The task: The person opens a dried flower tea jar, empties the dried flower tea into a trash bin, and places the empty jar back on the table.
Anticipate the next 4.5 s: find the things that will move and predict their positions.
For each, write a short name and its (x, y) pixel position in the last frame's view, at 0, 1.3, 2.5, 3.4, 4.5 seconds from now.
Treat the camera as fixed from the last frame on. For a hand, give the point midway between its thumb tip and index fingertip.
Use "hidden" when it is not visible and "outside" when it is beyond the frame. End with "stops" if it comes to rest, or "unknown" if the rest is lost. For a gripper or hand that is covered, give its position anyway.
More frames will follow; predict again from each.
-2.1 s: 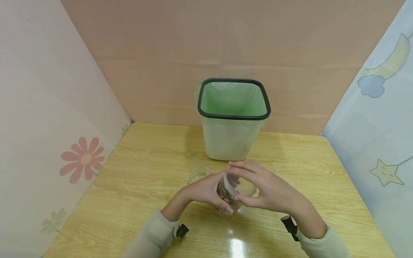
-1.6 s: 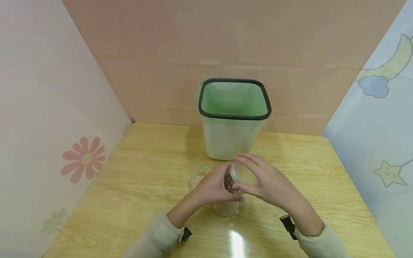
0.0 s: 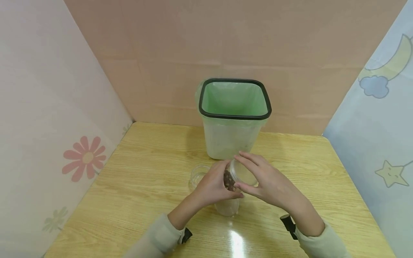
clear jar of dried flower tea: (232, 178) (232, 180) (230, 180) (228, 186) (229, 181)
clear round jar lid: (245, 173) (246, 175) (244, 175) (243, 184) (244, 178)
left hand: (243, 180) (243, 183) (241, 183) (241, 189) (240, 185)
right hand: (239, 174) (238, 175) (237, 177) (236, 185) (237, 178)

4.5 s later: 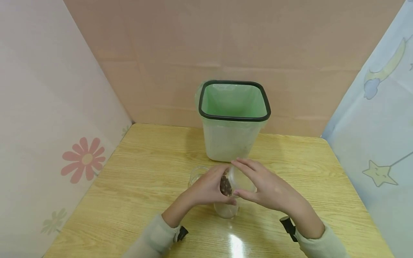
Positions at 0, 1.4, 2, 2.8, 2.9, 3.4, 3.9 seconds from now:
clear jar of dried flower tea: (229, 182) (229, 182) (227, 182) (226, 179) (225, 178) (223, 176) (220, 174)
left hand: (240, 186) (239, 185) (238, 187) (233, 185) (232, 184) (228, 182) (226, 180)
right hand: (237, 179) (237, 178) (236, 182) (241, 178) (241, 178) (244, 179) (246, 180)

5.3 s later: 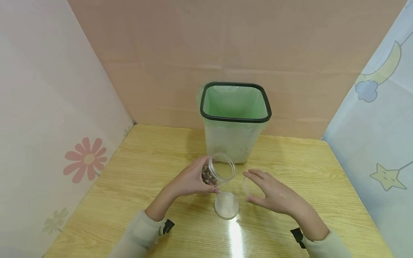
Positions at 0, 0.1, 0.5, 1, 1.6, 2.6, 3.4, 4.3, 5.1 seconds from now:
clear jar of dried flower tea: (216, 171) (216, 170) (214, 167) (211, 165) (208, 163) (204, 159) (202, 156) (200, 152) (197, 148)
clear round jar lid: (254, 188) (254, 188) (255, 188) (256, 191) (256, 196) (255, 198) (256, 200) stops
left hand: (221, 177) (220, 177) (219, 175) (215, 172) (213, 170) (209, 166) (208, 163) (205, 160) (203, 156)
right hand: (249, 187) (249, 188) (250, 189) (252, 192) (251, 196) (251, 200) (251, 203) (253, 192) (260, 178)

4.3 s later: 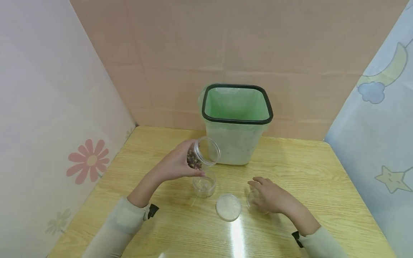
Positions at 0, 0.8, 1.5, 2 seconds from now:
clear jar of dried flower tea: (202, 154) (199, 150) (197, 146) hidden
left hand: (207, 161) (205, 157) (202, 154) unknown
right hand: (254, 193) (262, 180) (265, 170) unknown

